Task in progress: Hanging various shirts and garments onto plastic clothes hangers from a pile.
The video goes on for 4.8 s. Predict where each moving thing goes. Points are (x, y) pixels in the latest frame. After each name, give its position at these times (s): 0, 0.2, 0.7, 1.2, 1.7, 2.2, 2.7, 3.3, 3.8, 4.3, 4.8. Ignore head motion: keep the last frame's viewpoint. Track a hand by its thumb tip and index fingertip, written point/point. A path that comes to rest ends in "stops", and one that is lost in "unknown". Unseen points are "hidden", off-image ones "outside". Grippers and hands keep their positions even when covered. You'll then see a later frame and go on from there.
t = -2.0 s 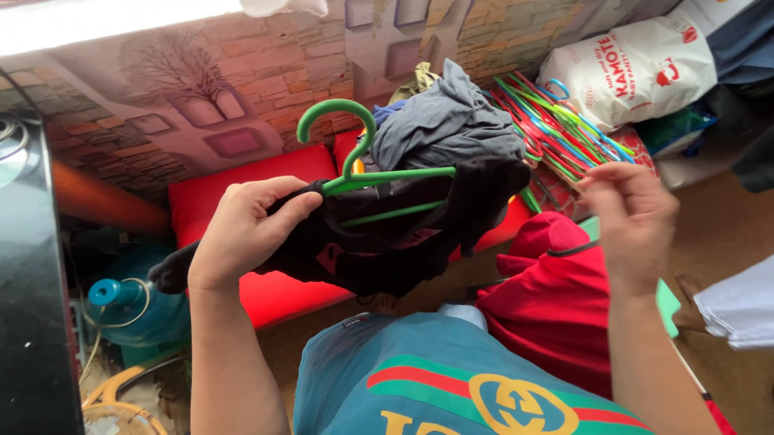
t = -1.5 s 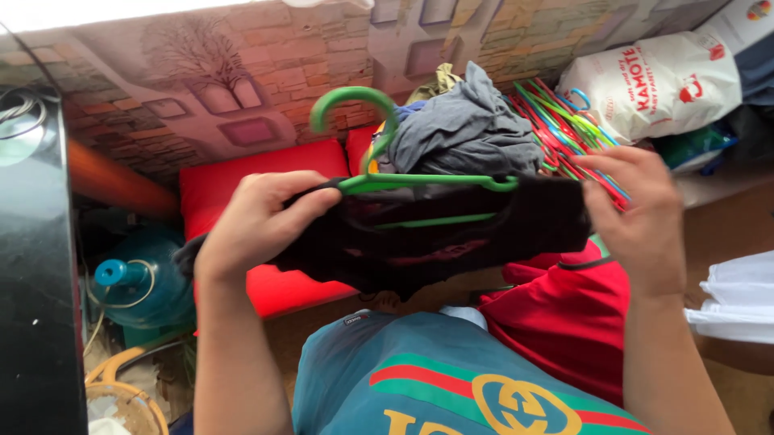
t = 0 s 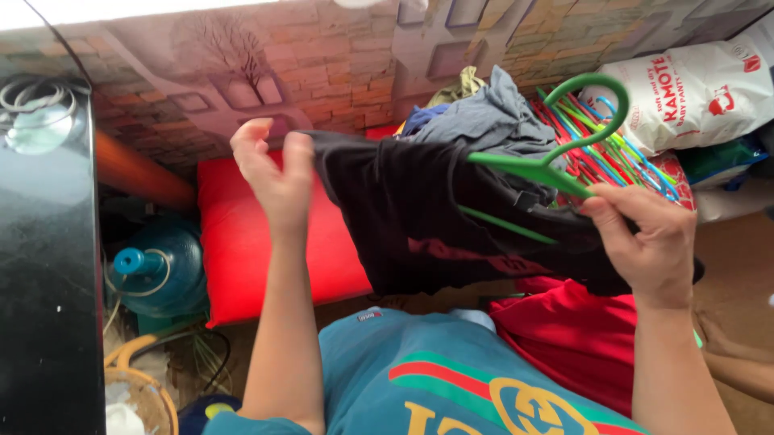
black Levi's T-shirt: (466, 230) (485, 233) (472, 229) (474, 221) (477, 222) (482, 271) (614, 428) (608, 369) (634, 398) (613, 331) (613, 331)
dark green plastic hanger: (538, 175) (546, 177) (570, 183) (575, 169) (609, 136) (604, 260) outside (718, 381) (718, 381) hidden hidden
left hand: (292, 127)/(271, 126) (368, 152)/(369, 150) (296, 127)/(297, 119) (407, 188)/(397, 158) (349, 234)/(356, 202) (364, 239)/(378, 228) (502, 340)/(504, 335) (613, 306)/(615, 279) (602, 310)/(591, 263) (634, 234)/(633, 206) (636, 170)/(644, 138)
right hand: (593, 196)/(599, 188) (599, 201)/(601, 196) (618, 211)/(621, 209) (634, 203)/(636, 202) (662, 178)/(663, 179) (646, 315)/(632, 306) outside (756, 426)/(758, 413) (693, 389)/(711, 366) (691, 270)/(696, 256) (664, 177)/(680, 163)

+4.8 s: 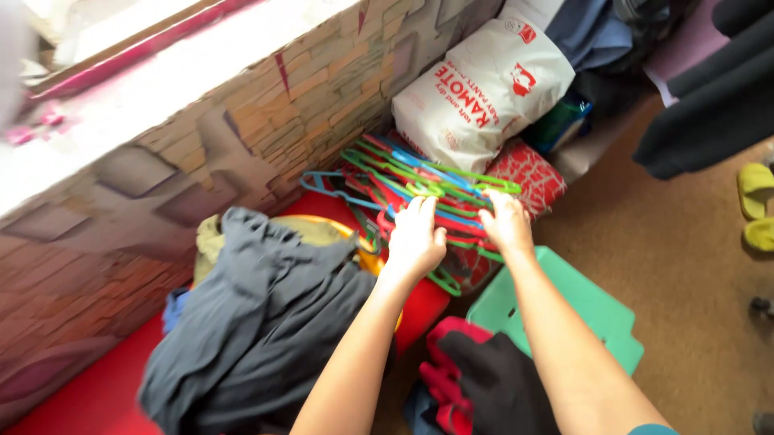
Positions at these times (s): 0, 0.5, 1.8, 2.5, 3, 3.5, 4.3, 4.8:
black T-shirt with white Reduce print: (260, 332) (260, 332) (295, 327) (199, 419) (261, 385) (188, 381) (270, 431) outside
blue plastic hanger: (441, 173) (492, 144) (439, 287) (318, 365) (374, 336) outside (340, 373) (370, 434)
left hand: (443, 232)/(432, 196) (419, 207)/(423, 198) (272, 314)/(232, 305) outside outside outside outside outside
right hand: (481, 211)/(486, 191) (552, 177)/(555, 166) (421, 306)/(414, 292) (291, 425)/(297, 384) (333, 374)/(352, 341) outside (300, 413)/(308, 399) outside

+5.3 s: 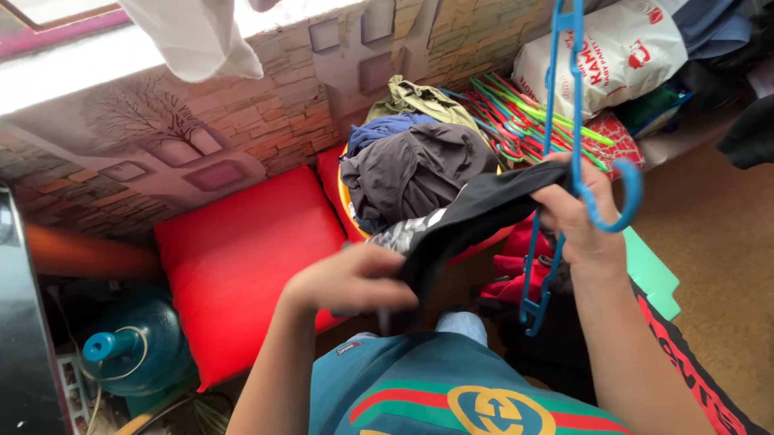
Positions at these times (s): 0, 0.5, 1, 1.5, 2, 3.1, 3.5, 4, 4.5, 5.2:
black T-shirt with white Reduce print: (460, 224) (429, 225) (449, 229) (382, 227) (406, 248) (404, 270) (384, 260) (412, 261) (384, 256) (394, 257)
blue plastic hanger: (566, 169) (496, 197) (559, 165) (537, 259) (495, 238) (385, 231) (437, 236) (468, 196) (407, 192) (399, 188)
left hand: (404, 302)/(398, 295) (407, 179)/(401, 169) (369, 219)/(388, 192) (444, 236)/(455, 217) (438, 205)/(418, 216) (350, 237)/(313, 249) (336, 198)/(319, 202) (371, 228)/(332, 227) (302, 222)/(297, 211) (297, 224)/(301, 207)
right hand: (536, 189)/(544, 167) (493, 232)/(489, 202) (547, 183)/(554, 155) (489, 257)/(471, 245) (464, 236)/(479, 212) (531, 234)/(518, 211) (474, 254)/(472, 241) (522, 214)/(524, 196) (542, 215)/(536, 192) (543, 196)/(547, 171)

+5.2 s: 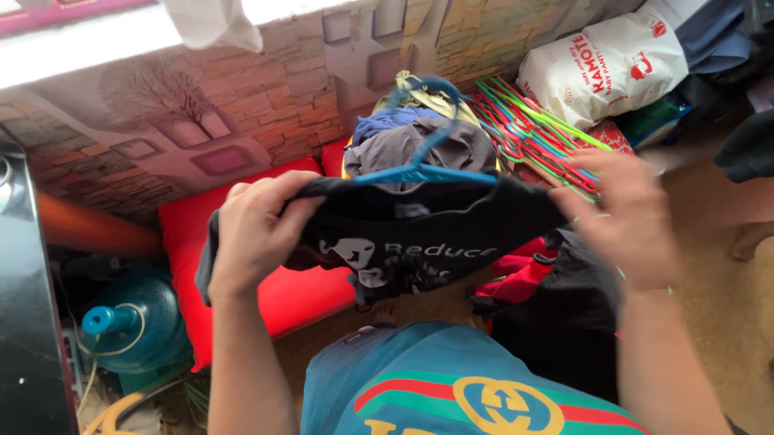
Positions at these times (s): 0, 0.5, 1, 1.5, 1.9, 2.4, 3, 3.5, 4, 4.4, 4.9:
black T-shirt with white Reduce print: (405, 239) (424, 252) (514, 351) (715, 429) (613, 357) (587, 310) stops
blue plastic hanger: (415, 173) (466, 188) (633, 342) outside (699, 343) hidden hidden hidden hidden hidden hidden
dark gray Nike garment: (417, 147) (417, 147) (417, 147) (417, 147) (417, 147) (417, 147) (446, 193) (451, 221) (508, 191) (510, 186) (485, 186)
lime green plastic hanger: (550, 124) (550, 124) (550, 124) (550, 124) (550, 124) (550, 124) (550, 124) (550, 124) (550, 124) (578, 140) (616, 122)
left hand: (314, 199)/(319, 183) (312, 166)/(257, 127) (429, 259)/(441, 248) (708, 285)/(728, 244) (676, 342)/(667, 300) (631, 281)/(628, 244) (424, 164)/(413, 166) (509, 259)/(505, 242) (530, 157)/(525, 166) (534, 143)/(534, 145) (505, 132)/(508, 140)
right hand: (557, 188)/(563, 163) (535, 235)/(535, 218) (679, 430)/(669, 408) outside (679, 390)/(685, 367) (675, 327)/(680, 299) (464, 208)/(488, 172) (523, 165)/(508, 156) (599, 141)/(596, 135) (570, 136)/(576, 125) (629, 131)/(626, 119)

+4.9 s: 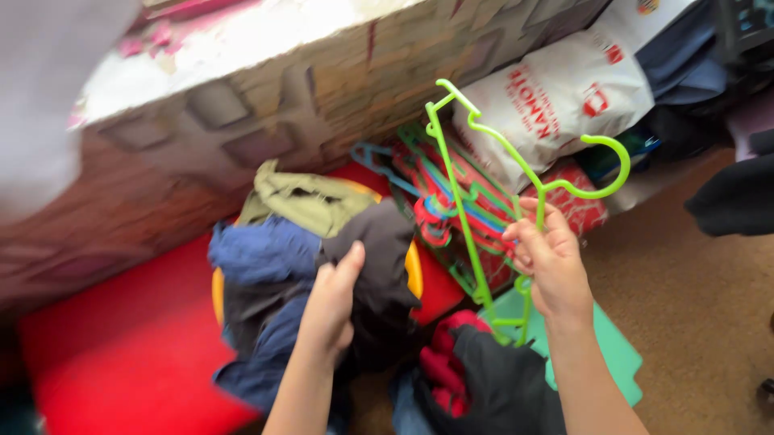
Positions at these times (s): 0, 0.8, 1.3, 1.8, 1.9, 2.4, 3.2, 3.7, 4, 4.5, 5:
dark gray Nike garment: (375, 278) (293, 329) (306, 342) (253, 367) (226, 366) (246, 359) outside outside (241, 424) (260, 360) (250, 417)
lime green plastic hanger: (514, 199) (447, 274) (345, 329) (355, 336) (362, 345) (369, 404) (322, 370) (338, 391) (316, 385) (279, 330) (304, 364)
left hand: (362, 243)/(377, 242) (134, 281)/(179, 280) (277, 306)/(290, 289) (150, 322)/(195, 268) (79, 327)/(150, 253) (197, 319)/(211, 252) (146, 372)/(167, 360) (121, 371)/(160, 358) (209, 375)/(211, 355) (145, 340)/(140, 331) (180, 381)/(174, 372)
right hand: (521, 223)/(520, 203) (419, 303)/(437, 293) (340, 342)/(351, 360) (349, 369)/(344, 336) (349, 371)/(345, 342) (369, 430)/(354, 398) (327, 387)/(325, 390) (345, 420)/(342, 416) (335, 394)/(328, 379) (317, 401)/(302, 359) (247, 367)/(236, 358)

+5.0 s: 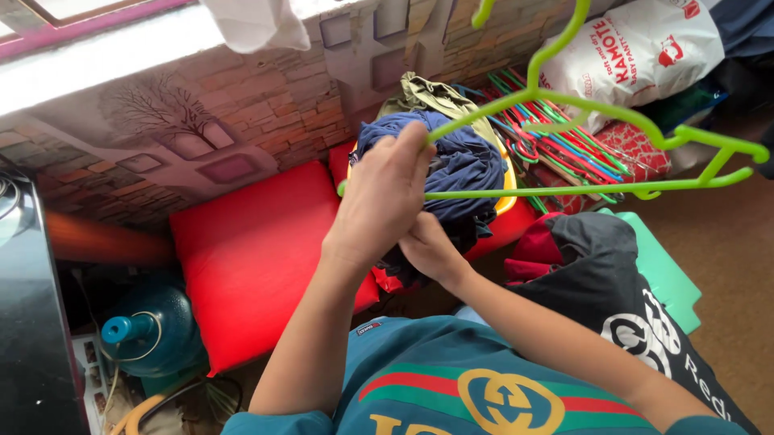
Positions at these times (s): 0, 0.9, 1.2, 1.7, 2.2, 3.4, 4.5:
dark gray Nike garment: (405, 254) (443, 241) (447, 233) (461, 225) (489, 225) (570, 270) (555, 311)
lime green plastic hanger: (538, 121) (410, 203) (454, 176) (510, 159) (558, 141) (722, 245) (632, 273)
navy blue garment: (453, 163) (453, 163) (453, 163) (453, 163) (453, 163) (433, 148) (465, 144)
left hand: (430, 148)/(416, 150) (341, 216)/(336, 216) (372, 192)/(364, 192) (367, 168)/(349, 108) (391, 151)/(392, 137) (451, 191)/(455, 145) (493, 158)/(500, 142)
right hand: (393, 226)/(383, 220) (572, 211)/(556, 196) (536, 210)/(545, 151) (593, 214)/(593, 203) (601, 209)/(632, 187) (746, 314)/(749, 304) (680, 327)/(675, 306)

